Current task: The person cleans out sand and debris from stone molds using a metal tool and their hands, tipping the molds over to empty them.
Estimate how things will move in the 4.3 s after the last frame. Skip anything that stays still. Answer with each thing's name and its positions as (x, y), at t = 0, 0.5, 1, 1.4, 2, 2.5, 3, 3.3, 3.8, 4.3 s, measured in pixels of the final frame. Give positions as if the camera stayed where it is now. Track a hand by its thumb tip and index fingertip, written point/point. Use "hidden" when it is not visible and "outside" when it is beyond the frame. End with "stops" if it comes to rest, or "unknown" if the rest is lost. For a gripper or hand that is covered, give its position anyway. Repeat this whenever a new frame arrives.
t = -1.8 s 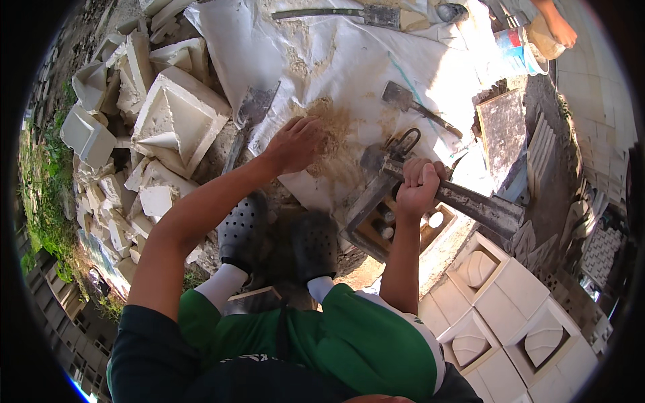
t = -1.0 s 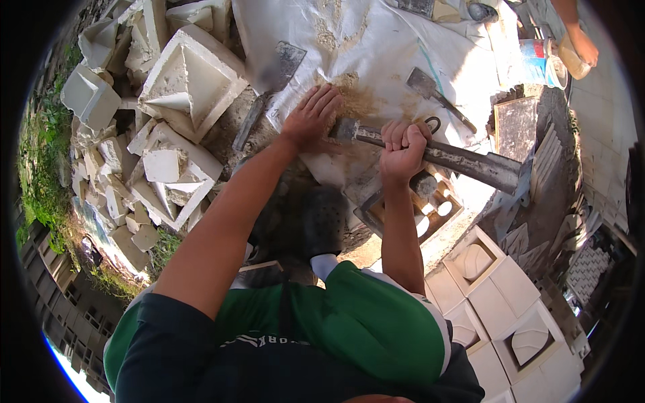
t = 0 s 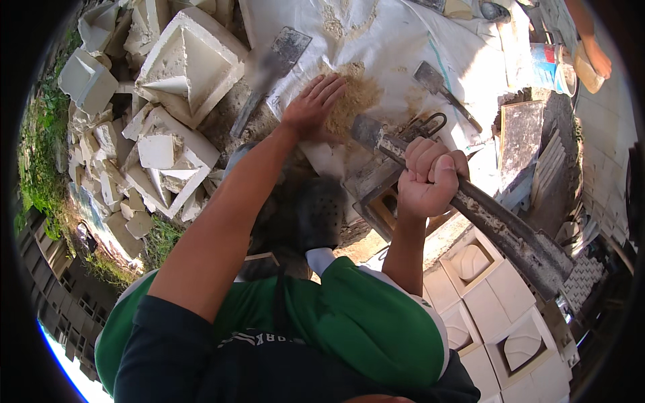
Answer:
long metal tamping tool: (472, 201) (438, 166) (448, 189) (467, 183) (461, 189) (441, 170) (486, 205) (474, 201) (467, 199) (455, 208)
right hand: (428, 146)/(427, 166) (415, 130)/(414, 149) (426, 153)/(423, 170) (437, 141)/(437, 161) (432, 147)/(432, 166) (418, 137)/(414, 155) (480, 170)/(470, 184) (467, 170)/(457, 183) (451, 167)/(444, 180) (425, 162)/(422, 176)

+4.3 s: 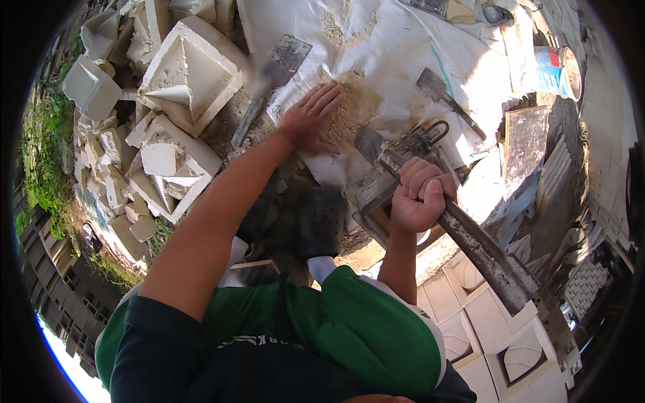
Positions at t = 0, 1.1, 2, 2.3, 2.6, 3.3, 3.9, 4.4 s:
long metal tamping tool: (453, 220) (432, 192) (477, 212) (443, 179) (426, 182) (435, 191) (440, 186) (433, 200)
right hand: (424, 173)/(421, 187) (417, 159)/(416, 175) (442, 164)/(442, 187) (411, 147)/(417, 167) (404, 150)/(406, 170) (392, 151)/(399, 168) (397, 149)/(403, 166) (392, 154)/(396, 172)

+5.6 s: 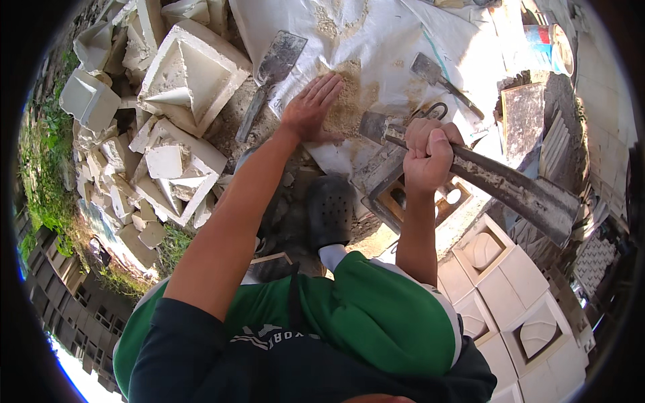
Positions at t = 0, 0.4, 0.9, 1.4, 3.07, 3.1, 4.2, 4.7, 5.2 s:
long metal tamping tool: (471, 165) (473, 139) (446, 125) (447, 169) (403, 96) (385, 72) (323, 72) (373, 80) (392, 65)
left hand: (343, 137)/(342, 82) (345, 137)/(338, 80) (346, 136)/(339, 78) (344, 136)/(336, 79) (376, 146)/(385, 85) (369, 134)/(375, 84) (370, 81)/(348, 103) (390, 96)/(365, 110) (393, 91)/(366, 103)
right hand: (425, 131)/(427, 150) (424, 101)/(424, 120) (408, 106)/(412, 125) (407, 118)/(407, 137) (392, 83)/(396, 73) (371, 77)/(376, 68) (369, 164)/(392, 158) (371, 162)/(392, 156) (374, 165)/(394, 159)

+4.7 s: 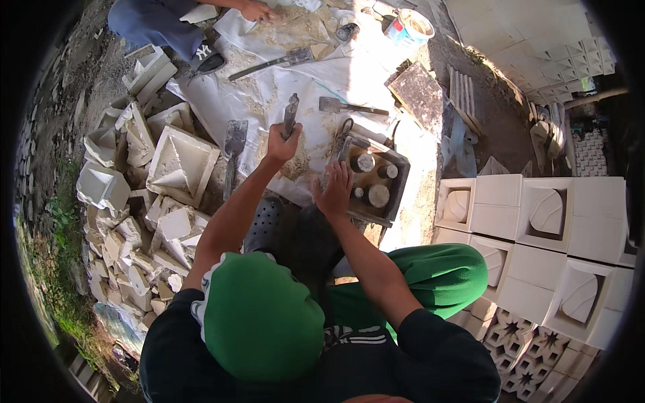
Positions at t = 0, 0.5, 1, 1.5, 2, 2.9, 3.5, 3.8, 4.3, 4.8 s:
long metal tamping tool: (289, 119) (295, 105) (273, 123) (263, 106) (266, 132) (247, 137) (247, 114) (251, 109) (252, 126) (251, 110)
left hand: (302, 122)/(293, 138) (302, 119)/(292, 134) (294, 125)/(286, 138) (292, 116)/(285, 128) (289, 125)/(283, 138) (289, 126)/(280, 137) (277, 111)/(269, 121) (276, 108)/(266, 118) (273, 114)/(265, 125) (276, 109)/(267, 120)

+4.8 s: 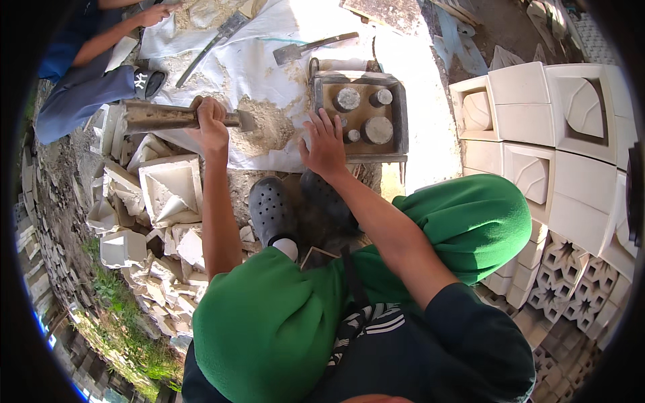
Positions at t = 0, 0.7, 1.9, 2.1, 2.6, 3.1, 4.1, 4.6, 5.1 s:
long metal tamping tool: (186, 118) (189, 121) (261, 89) (272, 89) (242, 89) (240, 92) (244, 67) (244, 72) (258, 106)
left hand: (211, 100)/(208, 117) (221, 103)/(218, 118) (270, 120)/(256, 104) (269, 142)/(235, 116) (274, 147)/(237, 127) (269, 156)/(235, 127) (264, 159)/(236, 128) (262, 162)/(234, 131) (269, 156)/(236, 130)
right hand: (306, 139)/(310, 123) (306, 141)/(310, 125) (221, 106)/(231, 82) (254, 78)/(260, 87) (223, 88)/(236, 97) (222, 88)/(233, 95) (217, 78)/(232, 90) (221, 85)/(231, 95) (250, 70)/(263, 85)

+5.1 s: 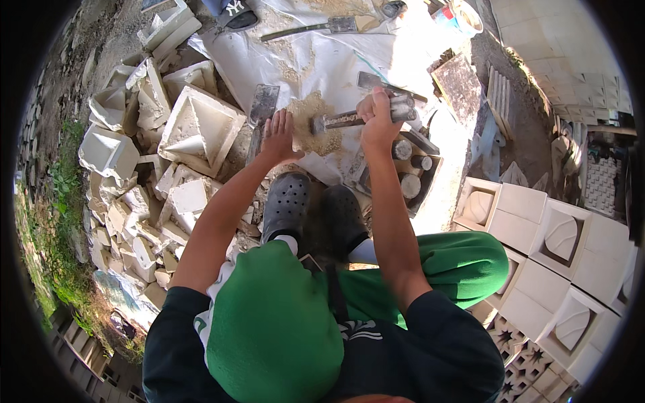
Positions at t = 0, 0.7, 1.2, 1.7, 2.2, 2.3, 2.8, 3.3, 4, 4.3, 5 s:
long metal tamping tool: (363, 117) (406, 154) (405, 156) (407, 161) (407, 157) stops
left hand: (301, 153)/(287, 113) (326, 143)/(310, 112) (330, 150)/(313, 117) (329, 144)/(339, 134) (326, 126)/(327, 111) (325, 133)/(327, 118) (329, 143)/(299, 126) (285, 140)/(270, 142) (288, 119)/(299, 119) (290, 119)/(302, 119) (286, 135)/(281, 140)
right hand: (378, 86)/(380, 105) (428, 139)/(423, 155) (423, 140)/(420, 152) (430, 146)/(426, 160) (430, 142)/(427, 157) (430, 142)/(427, 158) (429, 139)/(426, 152) (428, 139)/(426, 152) (431, 142)/(427, 155) (434, 141)/(428, 155) (443, 138)/(438, 157)

